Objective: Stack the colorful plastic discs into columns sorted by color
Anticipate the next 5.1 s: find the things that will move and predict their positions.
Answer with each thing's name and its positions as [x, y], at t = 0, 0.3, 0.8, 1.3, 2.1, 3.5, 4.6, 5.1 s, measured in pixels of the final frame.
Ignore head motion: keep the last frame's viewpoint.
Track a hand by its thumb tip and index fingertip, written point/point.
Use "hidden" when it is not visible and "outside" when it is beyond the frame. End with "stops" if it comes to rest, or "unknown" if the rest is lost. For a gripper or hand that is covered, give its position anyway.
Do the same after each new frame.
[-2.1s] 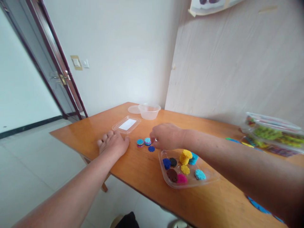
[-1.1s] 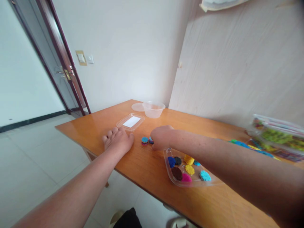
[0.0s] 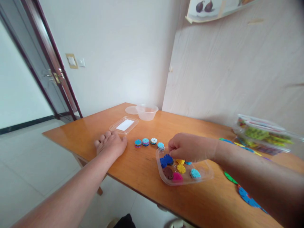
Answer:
dark blue plastic disc: hidden hidden [173, 144] [175, 134] [163, 160] stops
yellow plastic disc: hidden hidden hidden hidden hidden [155, 140] [153, 140] [173, 141]
right hand: [174, 156]/[177, 160] [173, 148]/[174, 153] [177, 146]/[175, 142] [177, 134]/[177, 133] [161, 139]/[158, 135] [201, 161]/[197, 162] [155, 145]/[152, 140] [176, 146]/[171, 141]

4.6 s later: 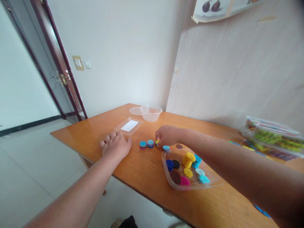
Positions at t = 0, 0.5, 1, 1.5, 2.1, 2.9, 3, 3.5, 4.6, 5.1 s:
yellow plastic disc: [158, 142] [179, 143] [190, 156] stops
black plastic disc: hidden [160, 144] [160, 144] [160, 144] [160, 144] [169, 145] [176, 152] [175, 162] stops
right hand: [159, 146]/[157, 142] [182, 148]/[177, 143] [189, 147]/[184, 144] [198, 160]/[191, 154] [172, 141]/[170, 139] [171, 149]/[169, 144] [179, 157]/[177, 152] [179, 148]/[176, 145] [168, 150]/[173, 145] [170, 146]/[174, 144]

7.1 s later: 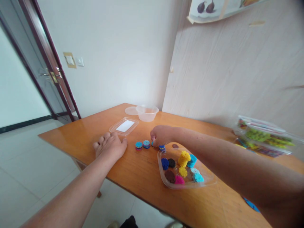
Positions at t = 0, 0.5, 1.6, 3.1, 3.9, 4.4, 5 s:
teal plastic disc: [153, 142] [188, 146] [192, 156] hidden hidden hidden hidden
teal plastic disc: hidden [155, 144] [155, 144] [193, 156] stops
right hand: [155, 146]/[155, 143] [194, 150]/[186, 145] [160, 144]/[157, 138] [199, 157]/[195, 158] [192, 149]/[195, 154] [169, 140]/[166, 140] [157, 144]/[156, 141]

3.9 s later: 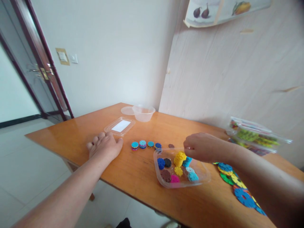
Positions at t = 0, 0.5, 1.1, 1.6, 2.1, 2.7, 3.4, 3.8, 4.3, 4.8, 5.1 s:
teal plastic disc: [151, 144] [151, 144] [150, 141] [186, 148] [188, 154] stops
teal plastic disc: [135, 144] [135, 144] [135, 144] [135, 144] [135, 144] [135, 144] [135, 143] [134, 144] [131, 141] [132, 142] [143, 137]
left hand: [120, 138]/[111, 137] [120, 138]/[111, 138] [121, 139]/[111, 138] [120, 138]/[111, 137] [119, 137]/[111, 136] [119, 138]/[112, 137] [141, 148]/[138, 144] [139, 148]/[138, 144] [135, 146]/[135, 143] [137, 147]/[135, 145] [148, 142]/[145, 137]
right hand: [188, 149]/[190, 154] [165, 140]/[162, 140] [153, 144]/[152, 141] [190, 151]/[185, 146] [197, 157]/[191, 157] [204, 153]/[200, 154] [204, 148]/[198, 152] [201, 148]/[195, 153] [202, 148]/[196, 155] [201, 149]/[196, 156] [200, 148]/[194, 154]

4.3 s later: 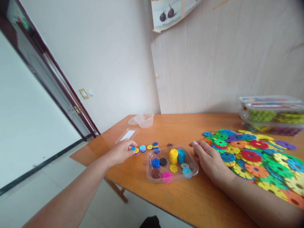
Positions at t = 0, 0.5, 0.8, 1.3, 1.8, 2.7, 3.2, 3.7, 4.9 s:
teal plastic disc: [133, 148] [135, 149] [141, 143] [179, 149] [181, 152] stops
light blue plastic disc: [143, 148] [143, 148] [143, 148] [143, 148] [143, 148] [143, 147] [150, 145] [169, 162] [180, 174]
left hand: [136, 151]/[137, 149] [138, 152]/[138, 151] [144, 146]/[143, 143] [181, 155]/[181, 149] [174, 158]/[176, 155] [144, 150]/[144, 148] [151, 149]/[152, 144] [170, 168]/[172, 163] [144, 149]/[142, 145]

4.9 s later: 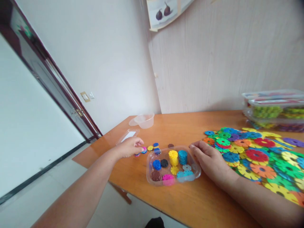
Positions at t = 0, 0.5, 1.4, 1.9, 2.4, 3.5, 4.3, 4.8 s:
pink plastic disc: [144, 149] [142, 147] [166, 168] [167, 174] [168, 179] stops
left hand: [145, 150]/[143, 146] [146, 150]/[145, 147] [165, 174]/[170, 168] [161, 180]/[171, 175] [160, 168]/[167, 163] [150, 151]/[148, 150] [133, 147]/[132, 147] [126, 150]/[122, 152]
right hand: [191, 147]/[191, 151] [191, 147]/[191, 152] [191, 147]/[191, 151] [192, 148]/[190, 150] [192, 148]/[190, 150] [191, 148]/[191, 150] [188, 149]/[186, 146] [186, 139]/[187, 142]

